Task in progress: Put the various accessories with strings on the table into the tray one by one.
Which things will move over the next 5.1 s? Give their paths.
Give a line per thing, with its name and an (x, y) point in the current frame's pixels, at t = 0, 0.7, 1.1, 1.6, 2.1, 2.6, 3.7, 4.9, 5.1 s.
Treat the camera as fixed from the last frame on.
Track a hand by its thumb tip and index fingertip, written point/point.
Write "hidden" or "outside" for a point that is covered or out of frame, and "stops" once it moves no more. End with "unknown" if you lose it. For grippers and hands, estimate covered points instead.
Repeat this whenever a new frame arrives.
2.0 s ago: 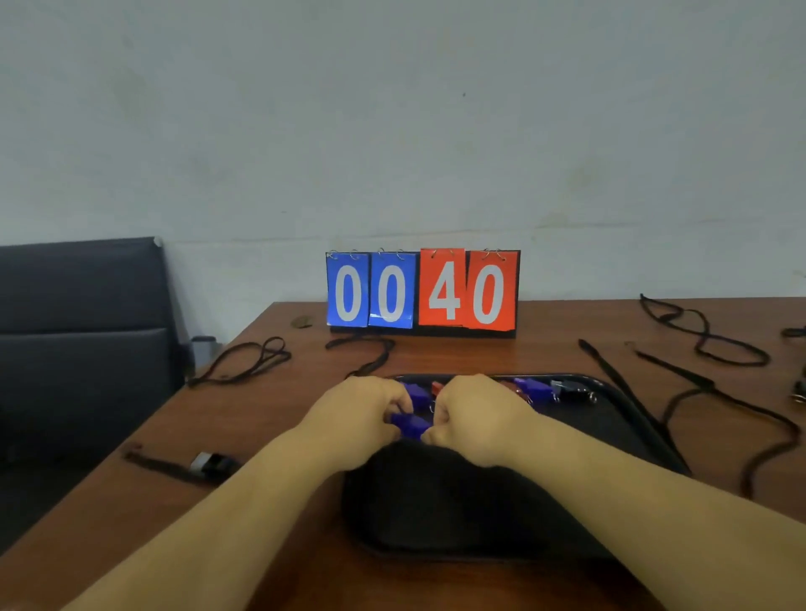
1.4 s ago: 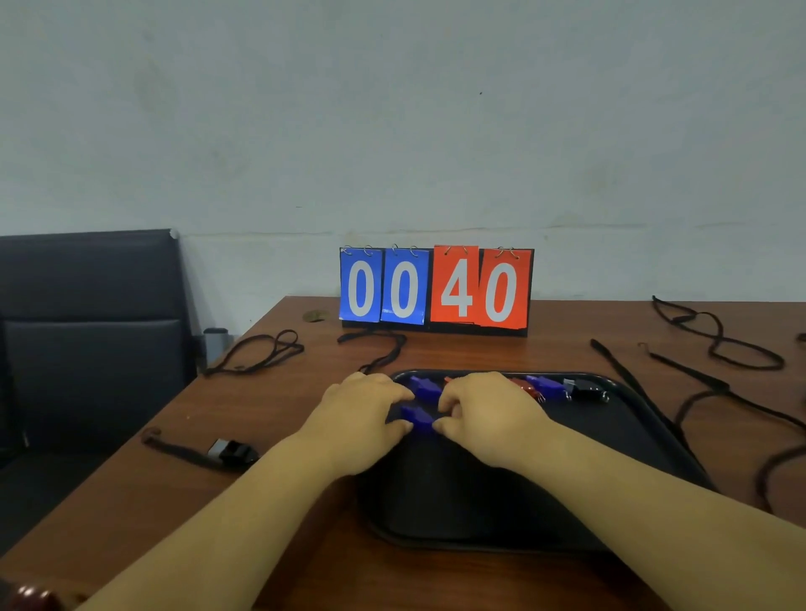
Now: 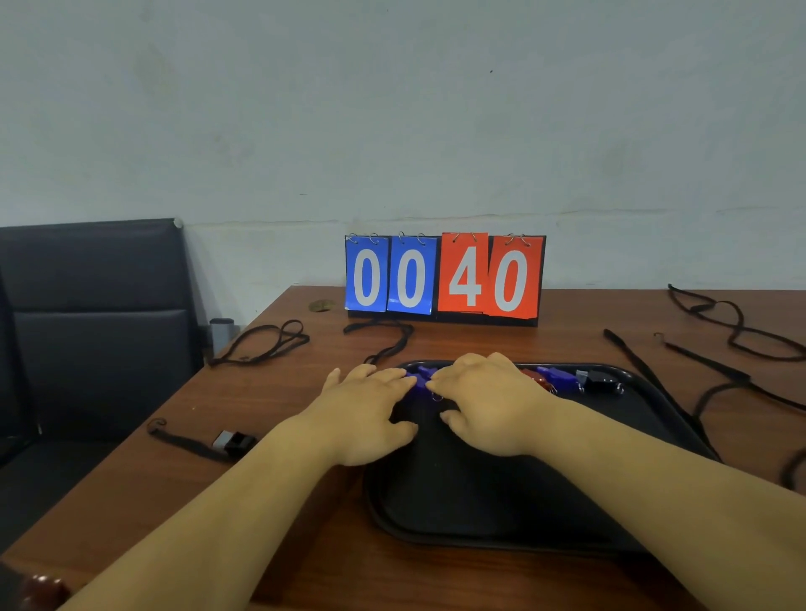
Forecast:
black lanyard with metal hook: (768, 394) (768, 394) (768, 394) outside outside (633, 330) (623, 332) (676, 434) (677, 444)
left hand: (417, 425)/(418, 372) (657, 434)/(641, 376) (757, 430)/(729, 394) (802, 478)/(775, 480) (722, 335)/(727, 351) (526, 315)/(531, 328) (489, 341)/(507, 338) (545, 408)/(541, 397) (596, 385)/(596, 346)
right hand: (440, 411)/(428, 388) (711, 389)/(695, 359) (784, 409)/(770, 388) outside/(802, 458) (802, 431)/(794, 428) (649, 352)/(640, 343) (655, 345)/(664, 350) (661, 377)/(678, 399) (652, 384)/(639, 401)

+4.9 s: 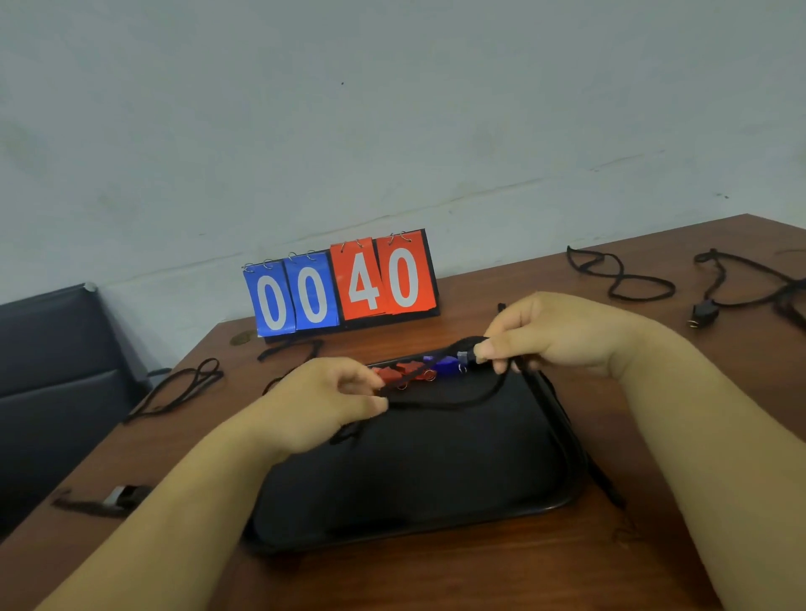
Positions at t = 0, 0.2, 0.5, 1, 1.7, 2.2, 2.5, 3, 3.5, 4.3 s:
black lanyard with metal hook: (441, 406) (420, 418) (441, 411) (419, 403) (360, 354) (346, 375) (384, 397) (392, 406) (390, 406) (490, 390)
black lanyard with metal hook: (582, 454) (582, 454) (582, 454) (582, 454) (582, 454) (582, 454) (582, 454) (582, 454) (582, 454) (564, 428)
left hand: (389, 399)/(389, 389) (417, 369)/(414, 333) (455, 381)/(462, 345) (415, 341)/(426, 334) (251, 348)/(258, 344) (234, 395)/(244, 399) (280, 410)/(285, 411) (294, 416)/(299, 422) (285, 420)/(302, 406) (476, 439)/(482, 404)
right hand: (475, 349)/(487, 366) (467, 358)/(458, 375) (457, 335)/(437, 356) (438, 363)/(415, 344) (439, 351)/(430, 355) (453, 357)/(455, 361) (478, 362)/(483, 371) (489, 374)/(493, 379) (484, 365)/(490, 369) (585, 474)/(594, 456)

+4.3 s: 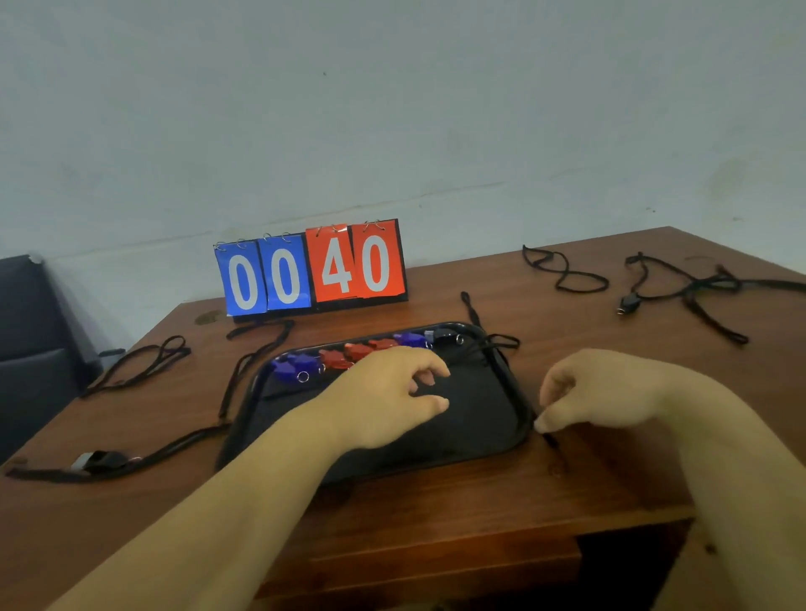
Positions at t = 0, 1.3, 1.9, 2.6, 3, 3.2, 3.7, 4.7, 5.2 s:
black lanyard with metal hook: (519, 391) (513, 275) (337, 359) (381, 327) (377, 364) (362, 371) (367, 378) (366, 386) hidden
left hand: (446, 397)/(452, 369) (527, 275)/(533, 274) (348, 278)/(359, 306) (277, 316)/(277, 317) (283, 384)/(283, 383) (260, 393)/(262, 391) (268, 397)/(267, 404) (264, 392)/(259, 385) (172, 412)/(171, 395)
right hand: (534, 425)/(541, 412) (538, 248)/(542, 238) (362, 349)/(352, 310) (390, 336)/(393, 344) (413, 332)/(419, 343) (414, 335)/(420, 341) (450, 351)/(457, 358) (435, 358)/(442, 351) (283, 407)/(290, 395)

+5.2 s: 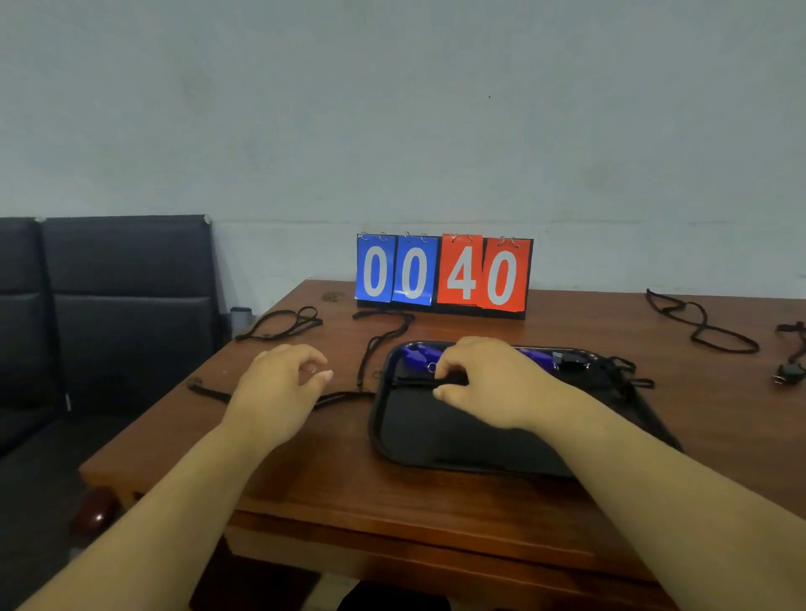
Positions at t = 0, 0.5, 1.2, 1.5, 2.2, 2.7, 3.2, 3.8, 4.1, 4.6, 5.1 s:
black lanyard with metal hook: (338, 397) (338, 397) (338, 392) (340, 381) (356, 403) (384, 415) (357, 410) (391, 407) (437, 399) (533, 371) (570, 367)
black rectangular tray: (519, 411) (519, 411) (519, 411) (519, 411) (534, 405) (560, 402) (585, 393) stops
left hand: (330, 370)/(328, 356) (267, 405)/(269, 373) (290, 400)/(293, 396) (292, 382)/(296, 393) (332, 402)/(326, 361) (362, 408)/(355, 417) (337, 405)/(332, 419) (371, 410)/(378, 416) (424, 398)/(431, 402) (449, 375)/(453, 378) (463, 367)/(467, 356)
right hand: (433, 389)/(435, 380) (336, 394)/(327, 370) (344, 382)/(336, 385) (351, 380)/(344, 378) (370, 421)/(363, 381) (404, 418)/(392, 382) (441, 418)/(422, 387) (421, 399)/(429, 419) (470, 383)/(459, 382) (615, 347)/(611, 355) (676, 350)/(671, 358)

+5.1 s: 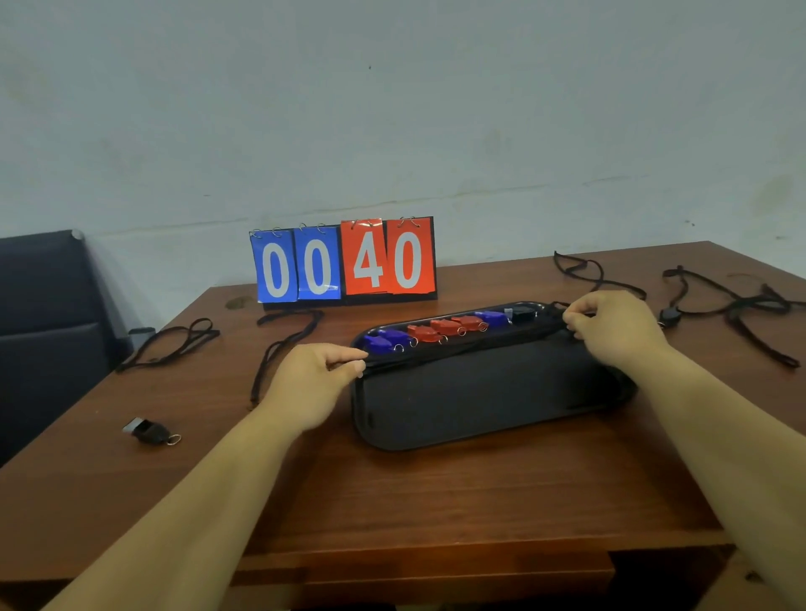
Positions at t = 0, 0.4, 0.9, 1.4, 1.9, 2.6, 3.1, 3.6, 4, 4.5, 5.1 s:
black lanyard with metal hook: (466, 346) (476, 344) (479, 344) (477, 346) (366, 380) (366, 380) (366, 380) hidden hidden hidden hidden
black whistle with gray tip: (147, 432) (147, 432) (147, 432) (147, 432) (147, 432) (155, 432) (244, 408) (376, 359) (428, 344) (524, 285) (530, 299)
left hand: (360, 363)/(365, 351) (378, 369)/(379, 352) (381, 361)/(373, 365) (384, 364)/(374, 359) (321, 368)/(306, 338) (144, 444)/(161, 402) (240, 418)/(244, 397) (367, 367)/(372, 351) (421, 353)/(429, 334) (509, 289)/(517, 279) (524, 309)/(527, 296)
right hand: (569, 312)/(565, 321) (576, 314)/(573, 320) (573, 317)/(571, 320) (561, 318)/(565, 309) (397, 373)/(398, 353) (201, 439)/(211, 405) (269, 420)/(267, 394) (387, 367)/(385, 351) (433, 357)/(433, 338) (528, 293)/(528, 285) (540, 304)/(540, 299)

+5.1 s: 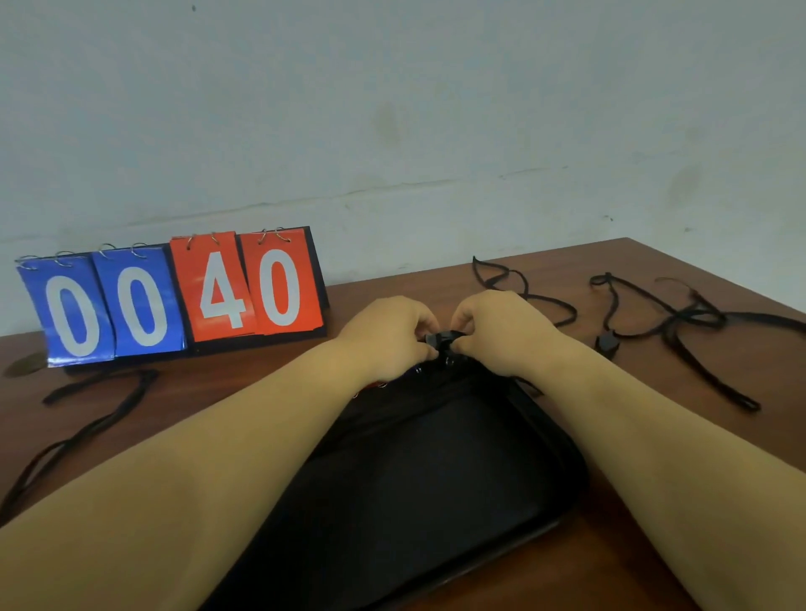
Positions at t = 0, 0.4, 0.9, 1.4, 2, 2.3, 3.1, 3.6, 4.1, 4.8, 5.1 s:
black whistle with ring: (606, 344) (606, 344) (606, 344) (606, 344) (608, 351) (610, 352) (587, 351) (415, 339) (195, 411) (204, 445) (209, 445)
left hand: (436, 350)/(438, 329) (434, 353)/(439, 336) (446, 345)/(445, 331) (627, 357)/(614, 314) (588, 340)/(605, 337) (594, 342)/(608, 340) (584, 347)/(588, 346) (404, 341)/(421, 330) (161, 423)/(170, 395) (174, 448)/(196, 419) (176, 440)/(195, 419)
right hand: (455, 341)/(455, 334) (456, 349)/(460, 346) (489, 333)/(482, 310) (659, 354)/(656, 321) (621, 366)/(621, 351) (627, 361)/(625, 352) (611, 352)/(604, 349) (429, 347)/(425, 339) (195, 411)/(200, 392) (214, 453)/(218, 458) (217, 454)/(220, 454)

